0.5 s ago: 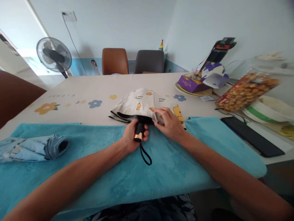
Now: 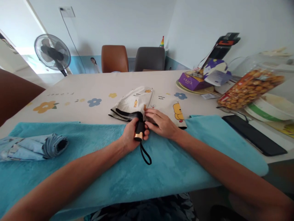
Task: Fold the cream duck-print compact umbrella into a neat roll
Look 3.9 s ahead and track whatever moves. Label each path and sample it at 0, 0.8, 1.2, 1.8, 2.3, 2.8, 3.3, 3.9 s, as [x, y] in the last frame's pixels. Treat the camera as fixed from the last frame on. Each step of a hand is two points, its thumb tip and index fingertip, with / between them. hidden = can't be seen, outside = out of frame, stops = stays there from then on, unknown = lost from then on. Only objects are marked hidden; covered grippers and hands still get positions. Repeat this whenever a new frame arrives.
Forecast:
cream duck-print compact umbrella: [143, 107] [144, 107] [146, 108] [147, 97] [148, 104] [144, 105] [143, 105] [142, 106]
left hand: [139, 119]/[145, 123] [138, 121]/[137, 125] [144, 118]/[138, 125] [133, 109]/[141, 116] [144, 115]/[149, 121] stops
right hand: [147, 123]/[141, 116] [145, 124]/[141, 121] [150, 123]/[139, 119] [191, 95]/[196, 80] [174, 101]/[179, 88] [154, 120]/[150, 117] [154, 111]/[150, 111] [150, 117]/[145, 116]

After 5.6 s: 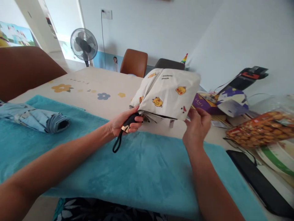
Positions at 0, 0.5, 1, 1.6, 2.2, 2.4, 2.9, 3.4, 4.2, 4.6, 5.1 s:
cream duck-print compact umbrella: [152, 100] [147, 112] [148, 112] [147, 111] [146, 112] [144, 107] [146, 96] [148, 100] [139, 100] [141, 100] [145, 102]
left hand: [139, 108]/[136, 118] [142, 117]/[142, 124] [143, 119]/[143, 125] [144, 119]/[144, 125] [143, 119]/[143, 125] [141, 115]/[141, 122] [144, 112]/[140, 125] [143, 113]/[143, 122] [137, 109]/[137, 118] [142, 114]/[144, 126] [151, 125]/[149, 142]
right hand: [193, 110]/[196, 110] [173, 111]/[172, 115] [173, 111]/[172, 114] [179, 111]/[185, 117] [199, 113]/[202, 117] [189, 111]/[189, 116] [156, 114]/[150, 118] [159, 95]/[153, 94] [142, 115]/[136, 120] [145, 107]/[139, 122] [145, 116]/[144, 117]

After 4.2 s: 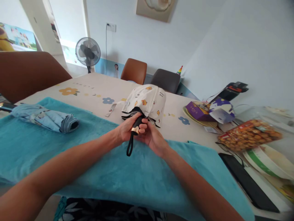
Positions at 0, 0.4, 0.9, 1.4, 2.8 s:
cream duck-print compact umbrella: [145, 106] [147, 106] [150, 108] [156, 113] [152, 115]
left hand: [142, 114]/[143, 121] [147, 119]/[149, 129] [154, 128]/[153, 143] [140, 122]/[141, 120] [175, 128]/[174, 126]
right hand: [148, 119]/[142, 123] [150, 112]/[144, 125] [150, 120]/[148, 121] [152, 123]/[154, 130] unknown

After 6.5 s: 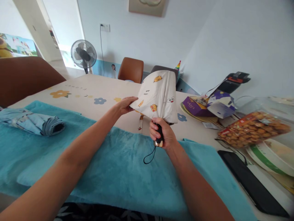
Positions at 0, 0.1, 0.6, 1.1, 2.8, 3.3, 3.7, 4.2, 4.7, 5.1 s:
cream duck-print compact umbrella: [158, 100] [160, 100] [164, 101] [157, 103] [147, 108] [152, 116] [154, 119] [151, 114] [151, 112] [149, 113]
left hand: [138, 99]/[137, 99] [138, 98]/[137, 100] [135, 98]/[136, 95] [162, 95]/[158, 100] unknown
right hand: [151, 118]/[157, 128] [155, 114]/[159, 127] [157, 114]/[161, 124] [147, 123]/[153, 132] [135, 130]/[141, 137] [138, 129]/[142, 131] [138, 125]/[143, 130] [148, 117]/[147, 123] [147, 121]/[149, 123] [144, 122]/[147, 126]

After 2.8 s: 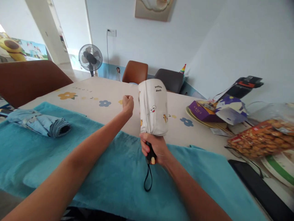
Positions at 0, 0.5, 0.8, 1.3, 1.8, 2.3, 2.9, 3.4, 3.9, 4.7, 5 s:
cream duck-print compact umbrella: [153, 112] [158, 121] [159, 124] [157, 118] [156, 117] [155, 117] [153, 116] [146, 116] [146, 114] [156, 116] [160, 115]
right hand: [140, 135]/[146, 143] [143, 134]/[147, 136] [143, 130]/[148, 134] [153, 121]/[152, 128] [152, 125]/[154, 128] [149, 127]/[152, 130] [143, 133]/[146, 139] [137, 142]/[143, 150] [135, 140]/[131, 131] [147, 128]/[149, 130] [148, 127]/[149, 129]

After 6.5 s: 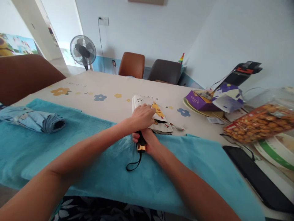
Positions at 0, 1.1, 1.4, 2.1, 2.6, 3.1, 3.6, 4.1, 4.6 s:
cream duck-print compact umbrella: [147, 117] [144, 112] [145, 112] [155, 106] [151, 103] [149, 106] [149, 107] [142, 110] [149, 116]
left hand: [152, 118]/[153, 115] [120, 116]/[120, 117] [115, 108]/[117, 99] [155, 90]/[149, 85] [151, 90]/[150, 89] [148, 92]/[147, 93] [149, 93]/[149, 94] [133, 83]/[133, 84] [160, 113]/[160, 106]
right hand: [133, 126]/[135, 125] [139, 122]/[142, 126] [139, 123]/[141, 127] [140, 125]/[142, 131] [136, 122]/[136, 123] [142, 118]/[136, 119] [140, 119]/[139, 121] [132, 129]/[134, 135] [138, 121]/[141, 124]

